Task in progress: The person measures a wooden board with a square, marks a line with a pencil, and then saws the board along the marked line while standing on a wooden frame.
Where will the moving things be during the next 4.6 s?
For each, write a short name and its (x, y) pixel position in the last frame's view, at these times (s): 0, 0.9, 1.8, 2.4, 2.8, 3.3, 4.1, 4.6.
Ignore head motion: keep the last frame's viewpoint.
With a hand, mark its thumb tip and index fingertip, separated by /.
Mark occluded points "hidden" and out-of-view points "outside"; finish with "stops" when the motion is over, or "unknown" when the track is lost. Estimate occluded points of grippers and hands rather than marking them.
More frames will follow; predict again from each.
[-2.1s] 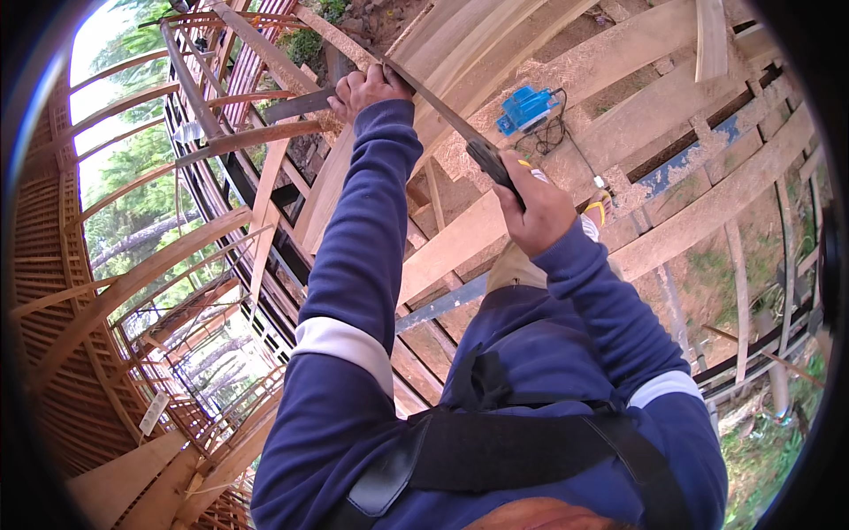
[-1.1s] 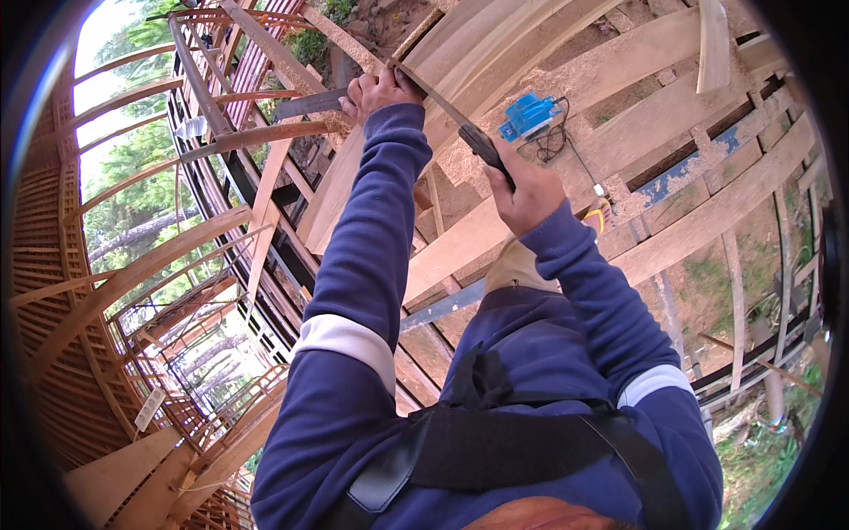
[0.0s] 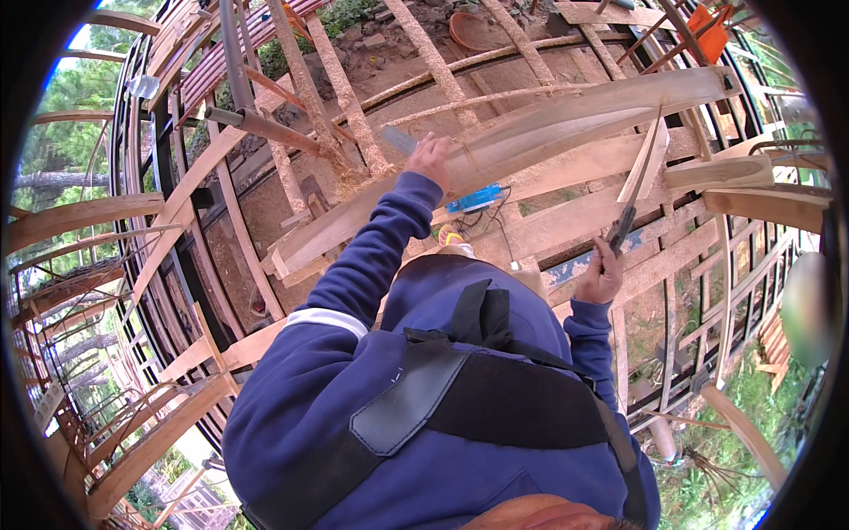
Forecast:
black-handled hand saw: (634, 196) (615, 180) (610, 224) (597, 259) (593, 244) (592, 260) (601, 248) (625, 205)
steel try square with teal handle: (405, 143) (653, 239) (636, 270) (622, 294) (615, 280) (611, 296) (625, 290) (654, 250)
long wide wooden board: (497, 139) (497, 139) (508, 144) (526, 139) (531, 135) (517, 120) (524, 137) (499, 155)
left hand: (441, 160)/(444, 136) (604, 206)/(615, 155) (462, 183)/(447, 137) (463, 176)/(454, 126) (460, 178)/(449, 134) (448, 153)/(437, 119) (462, 171)/(449, 137) (471, 194)/(464, 160)
right hand: (598, 249)/(597, 235) (619, 229)/(610, 219) (587, 248)/(593, 268) (571, 275)/(576, 291) (567, 264)/(571, 279) (563, 279)/(568, 289) (579, 262)/(581, 277) (611, 229)/(616, 249)

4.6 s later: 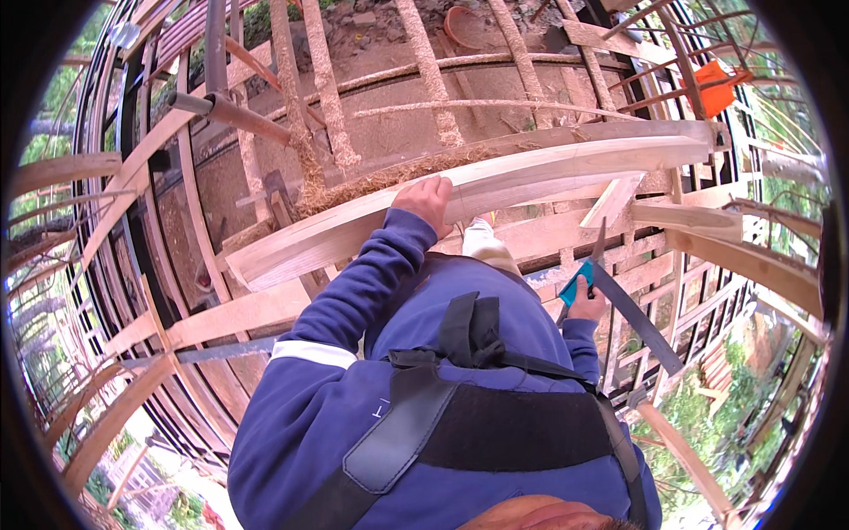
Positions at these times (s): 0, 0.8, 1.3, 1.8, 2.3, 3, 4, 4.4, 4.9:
black-handled hand saw: (598, 250) (620, 229) (651, 211) (623, 212) (597, 213) (584, 194) (596, 196) (608, 214) (495, 272)
steel try square with teal handle: (618, 298) (674, 228) (673, 243) (672, 264) (638, 246) (629, 230) (647, 216) (652, 239) (545, 270)
long wide wooden board: (484, 185) (487, 194) (503, 192) (544, 186) (580, 176) (570, 158) (505, 176) (474, 183) (509, 193)
left hand: (446, 221)/(446, 185) (447, 235)/(455, 196) (448, 245)/(456, 213) (465, 193)/(445, 174) (501, 182)/(468, 181) (482, 166)/(459, 158) (413, 232)/(424, 173) (417, 233)/(417, 166) (474, 262)/(483, 230)
right hand: (580, 272)/(580, 290) (638, 191)/(635, 209) (639, 203)/(636, 220) (647, 221)/(644, 233) (627, 199)/(614, 208) (614, 180)/(603, 193) (620, 179)/(610, 181) (628, 204)/(619, 215) (495, 291)/(504, 291)

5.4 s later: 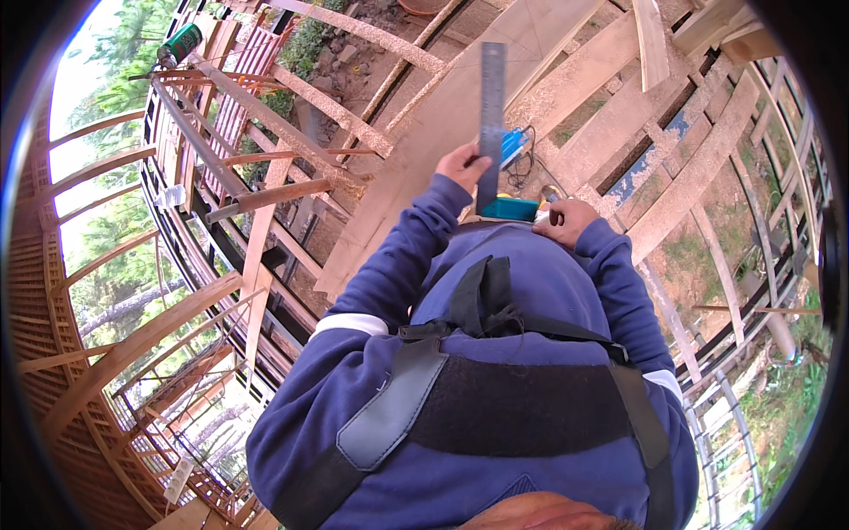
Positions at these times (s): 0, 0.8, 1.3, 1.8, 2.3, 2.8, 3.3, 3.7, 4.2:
black-handled hand saw: (547, 215) (505, 168) (503, 201) (578, 222) (578, 240) (520, 184) (493, 196) (489, 200) (485, 193)
steel try square with teal handle: (491, 146) (486, 182) (464, 148) (446, 139) (408, 141) (445, 151) (438, 137) (440, 131) (443, 124)
left hand: (490, 159)/(489, 157) (467, 174)/(463, 162) (469, 211)/(468, 183) (453, 190)/(452, 169) (423, 165)/(419, 156) (470, 190)/(471, 182) (441, 160)/(427, 125) (442, 158)/(434, 124) (450, 152)/(440, 118)
right hand: (536, 231)/(552, 224) (487, 201)/(496, 191) (485, 201)/(492, 206) (581, 224)/(577, 234) (581, 244)/(577, 249) (514, 190)/(515, 192) (491, 173)/(487, 184) (478, 179)/(482, 186) (482, 165)/(486, 175)

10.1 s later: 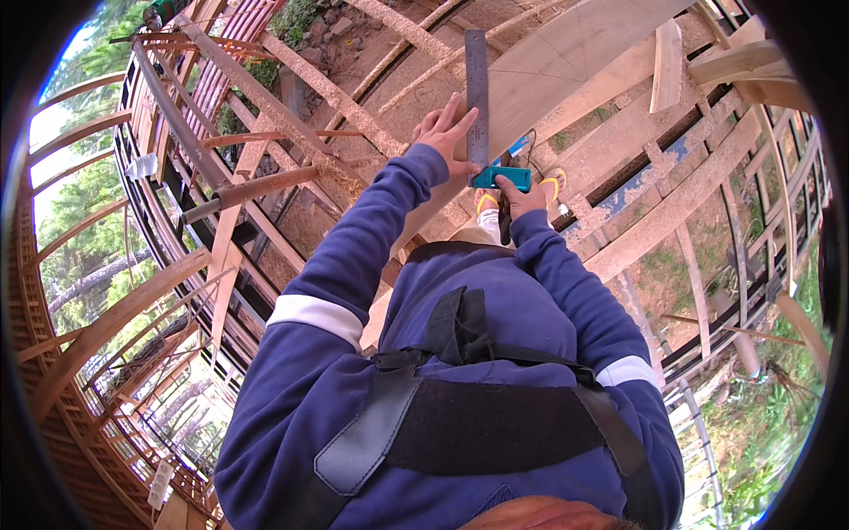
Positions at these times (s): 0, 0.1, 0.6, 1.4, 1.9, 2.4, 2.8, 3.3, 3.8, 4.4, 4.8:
black-handled hand saw: (504, 196) (504, 196) (504, 194) (514, 187) (605, 207) (566, 194) (534, 191) (518, 197) (508, 185) (502, 194) (499, 226)
left hand: (476, 173)/(476, 110) (476, 173)/(476, 110) (479, 153)/(477, 102) (473, 157)/(483, 91) (472, 163)/(484, 93) (471, 160)/(486, 90) (471, 160)/(481, 90) (473, 157)/(483, 85) stops
right hand: (499, 174)/(503, 182) (498, 175)/(503, 183) (496, 175)/(505, 184) (501, 172)/(511, 176) (596, 234)/(609, 225) (574, 260)/(590, 235) (542, 244)/(560, 214) (524, 246)/(542, 217) (513, 234)/(532, 203) (506, 243)/(523, 212) (507, 277)/(526, 244)

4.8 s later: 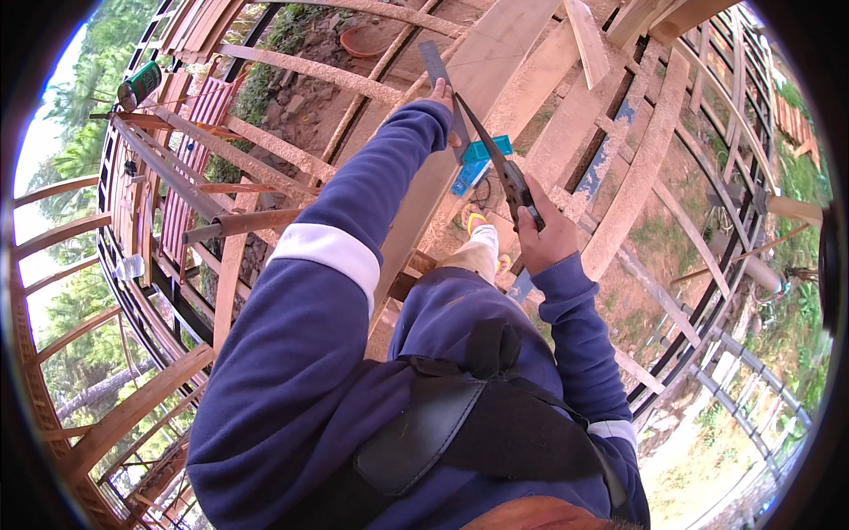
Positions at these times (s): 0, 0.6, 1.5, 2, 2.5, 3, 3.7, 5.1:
black-handled hand saw: (500, 164) (491, 161) (492, 150) (499, 173) (513, 212) (514, 225) (507, 199) (504, 171)
right hand: (525, 209)/(529, 173) (507, 206)/(514, 172) (506, 190)/(513, 158) (518, 220)/(525, 187) (531, 263)/(541, 228) (529, 274)/(537, 237) (521, 253)/(532, 213) (519, 219)/(526, 186)

